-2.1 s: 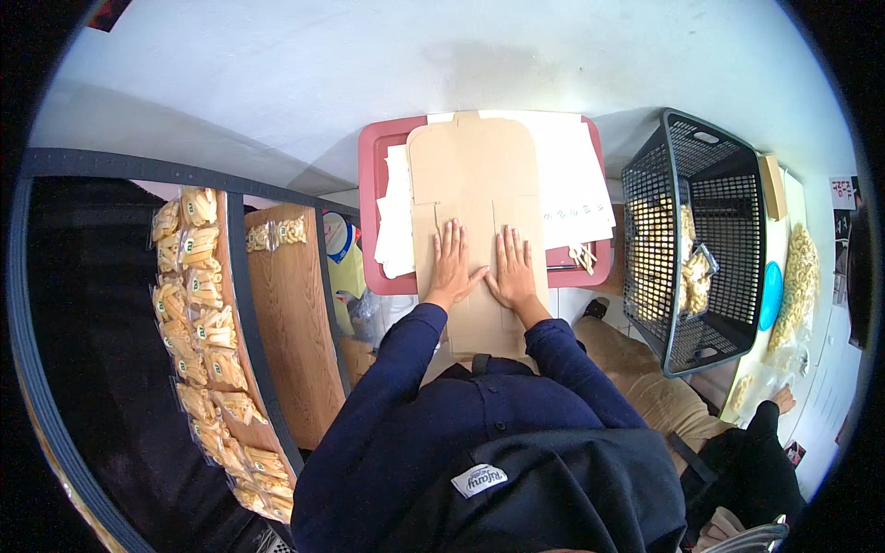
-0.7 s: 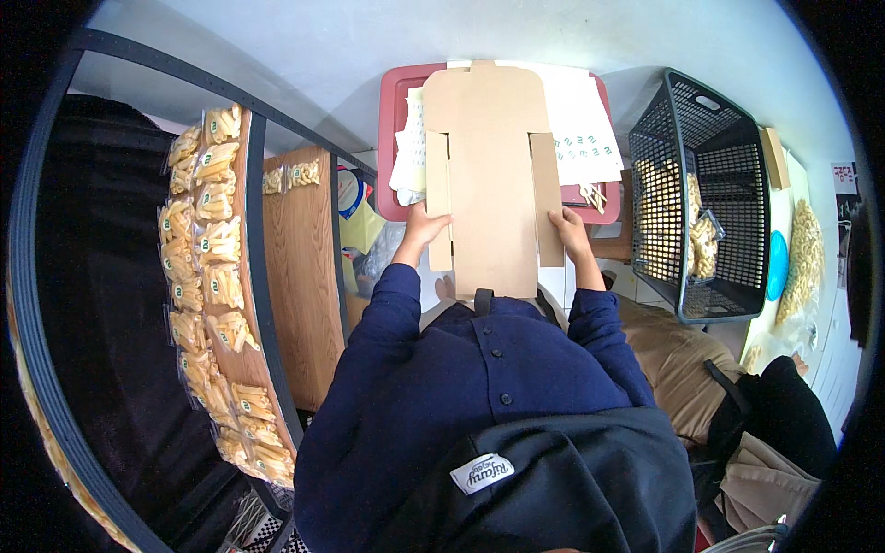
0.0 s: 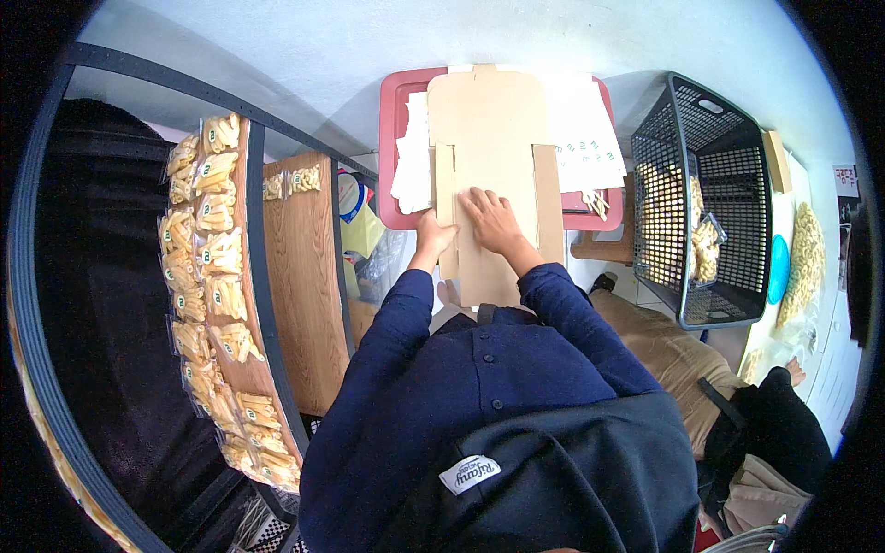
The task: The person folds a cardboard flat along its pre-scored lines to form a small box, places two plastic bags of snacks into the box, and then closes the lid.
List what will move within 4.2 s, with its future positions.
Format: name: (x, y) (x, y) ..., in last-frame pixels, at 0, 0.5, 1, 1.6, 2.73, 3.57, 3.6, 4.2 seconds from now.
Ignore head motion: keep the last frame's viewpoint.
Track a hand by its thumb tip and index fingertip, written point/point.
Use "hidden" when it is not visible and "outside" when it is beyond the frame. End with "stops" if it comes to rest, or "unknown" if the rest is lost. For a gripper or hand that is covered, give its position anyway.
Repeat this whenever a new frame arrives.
left hand: (456, 226)/(449, 216) (459, 230)/(450, 210) (476, 238)/(456, 203) (486, 245)/(472, 213) (452, 229)/(459, 200) unknown
right hand: (473, 221)/(462, 193) (476, 224)/(461, 195) (490, 254)/(476, 198) (494, 252)/(472, 194) (492, 242)/(463, 182) (501, 233)/(460, 185) (499, 232)/(460, 185) (464, 225)/(460, 178)

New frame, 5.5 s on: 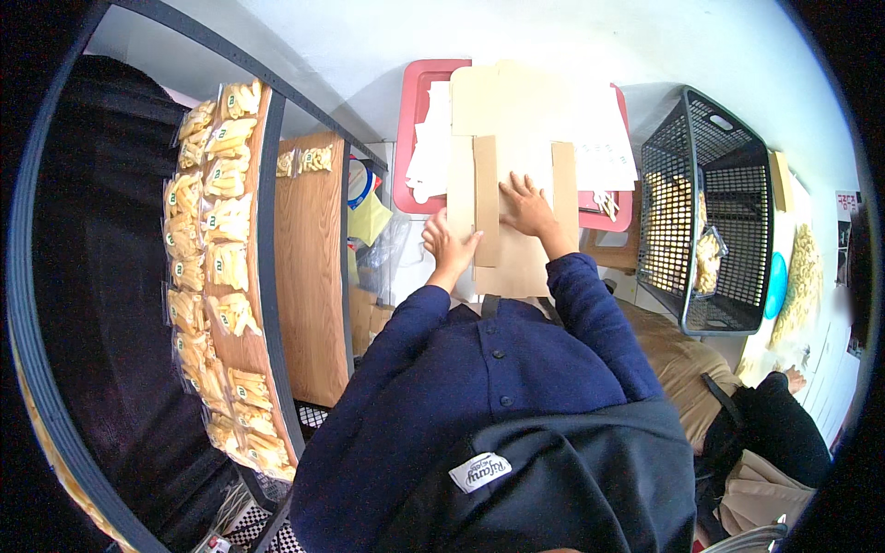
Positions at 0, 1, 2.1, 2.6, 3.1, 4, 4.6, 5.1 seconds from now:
left hand: (478, 234)/(442, 210) (468, 200)/(458, 196) (459, 233)/(446, 205) (451, 219)/(442, 181) (454, 216)/(445, 186) (472, 241)/(484, 227) (485, 212)/(466, 183) (485, 209)/(472, 176)
right hand: (502, 218)/(502, 184) (528, 211)/(528, 185) (538, 257)/(552, 237) (547, 298)/(546, 238) (555, 259)/(543, 230) (548, 247)/(539, 234) (535, 210)/(558, 194) (533, 209)/(555, 182)

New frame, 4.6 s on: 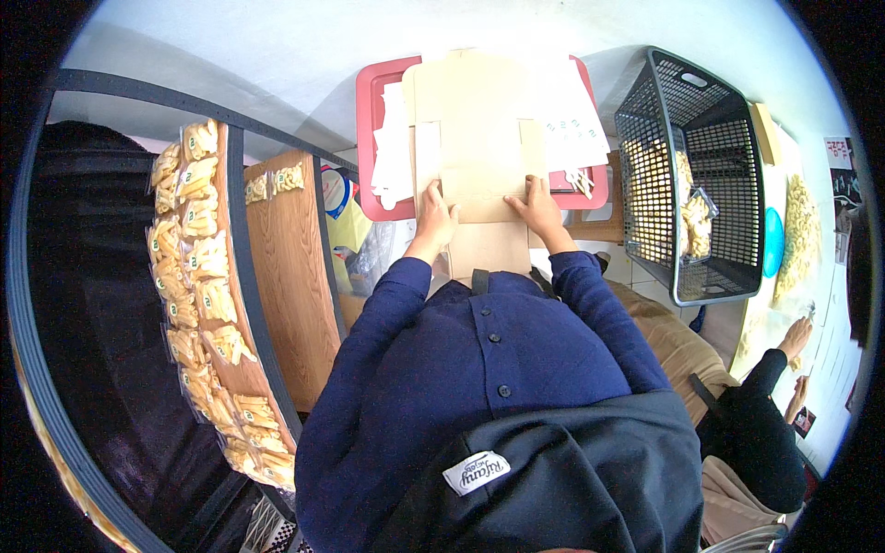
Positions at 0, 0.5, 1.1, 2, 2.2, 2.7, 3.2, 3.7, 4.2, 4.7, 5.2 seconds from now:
brown cardboard box flat: (480, 158) (480, 157) (483, 159) (483, 160) (483, 160) (486, 164) (487, 163) (488, 162) (488, 161) (487, 149) (491, 119)
left hand: (457, 208)/(434, 182) (457, 204)/(439, 173) (455, 204)/(446, 200) (460, 200)/(458, 207) (461, 201)/(458, 205) (460, 202)/(453, 204) (472, 229)/(472, 209) (472, 218)/(471, 203) (472, 218)/(438, 181) (471, 195)/(431, 153) (485, 149)/(425, 97)
right hand: (507, 198)/(529, 178) (505, 198)/(525, 166) (516, 206)/(537, 177) (521, 200)/(520, 212) (520, 203)/(523, 205) (510, 228)/(508, 199) (508, 226)/(504, 210) (495, 219)/(488, 207) (583, 171)/(593, 172) (517, 221)/(521, 200) (491, 226)/(492, 191)

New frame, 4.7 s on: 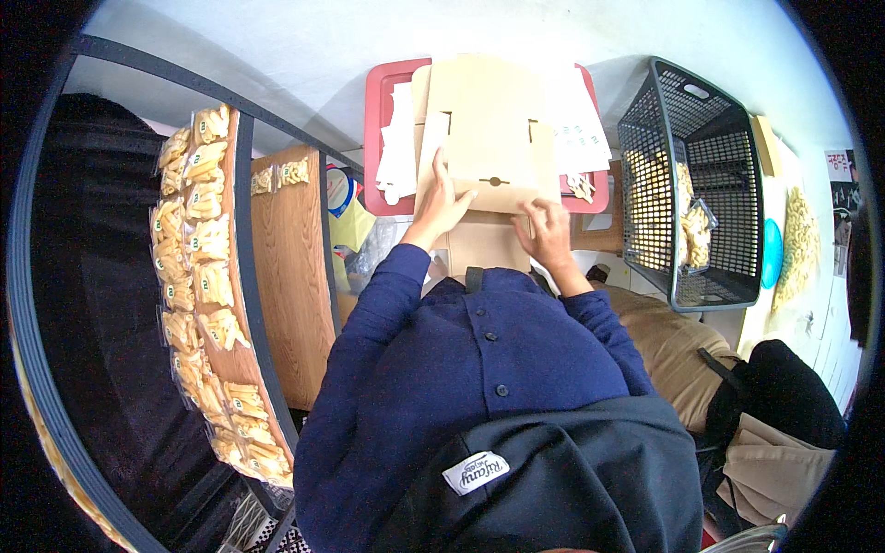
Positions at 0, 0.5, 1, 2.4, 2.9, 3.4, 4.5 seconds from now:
brown cardboard box flat: (491, 149) (497, 118) (492, 67) (501, 57) (501, 63) (503, 78) (484, 157)
left hand: (474, 193)/(437, 150) (489, 146)/(434, 93) (451, 75)/(393, 34) (475, 66)/(442, 31) (469, 69)/(422, 26) (478, 85)/(453, 36) (457, 219)/(445, 198)
right hand: (518, 221)/(523, 200) (492, 226)/(494, 192) (467, 172)/(474, 151) (507, 85)/(509, 86) (514, 101)/(516, 95) (521, 121)/(523, 115) (579, 195)/(583, 195)

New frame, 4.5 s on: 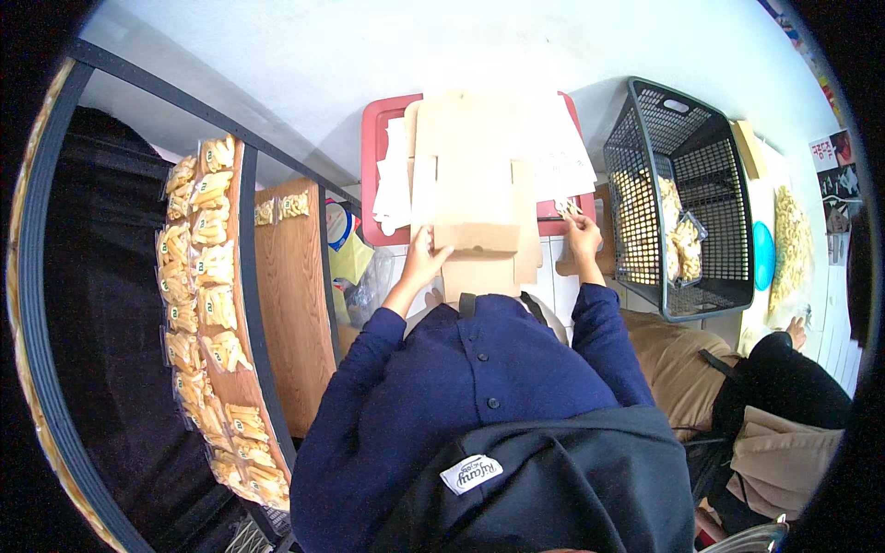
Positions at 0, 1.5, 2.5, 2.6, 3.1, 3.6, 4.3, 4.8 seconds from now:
left hand: (451, 247)/(439, 227) (419, 202)/(418, 181) (452, 249)/(431, 208) (452, 247)/(432, 206) (419, 299)/(430, 275) (427, 287)/(427, 273) (426, 246)/(415, 257) (424, 244)/(409, 240)
right hand: (568, 218)/(572, 218) (527, 193)/(526, 173) (516, 237)/(523, 205) (517, 236)/(523, 203) (556, 277)/(539, 259) (539, 272)/(537, 262) (540, 240)/(547, 238) (542, 242)/(552, 237)

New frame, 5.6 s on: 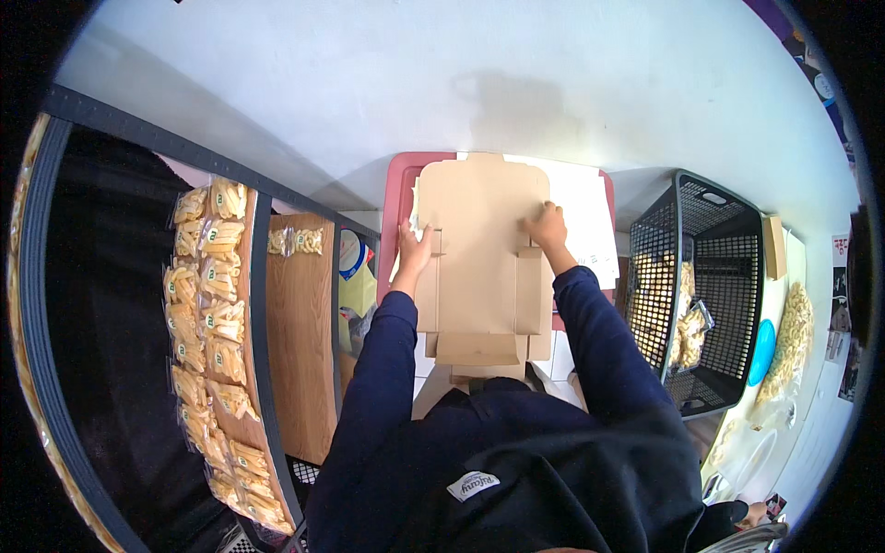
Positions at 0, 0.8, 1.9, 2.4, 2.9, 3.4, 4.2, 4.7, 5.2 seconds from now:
brown cardboard box flat: (478, 259) (489, 262) (494, 287) (512, 296) (504, 298) (500, 306) (494, 312) (494, 321) (488, 327)
left hand: (431, 225)/(404, 218) (438, 217)/(435, 196) (449, 264)/(449, 240) (465, 276)/(467, 250) (455, 238)/(444, 204) (425, 246)/(453, 199) (438, 220)/(421, 207) (433, 223)/(413, 203) (432, 227)/(400, 194)
right hand: (524, 220)/(548, 205) (550, 214)/(551, 204) (590, 219)/(576, 192) (603, 187)/(588, 188) (609, 201)/(589, 211) (615, 204)/(590, 213) (593, 244)/(584, 246) (577, 263)/(574, 255) (562, 270)/(563, 263)

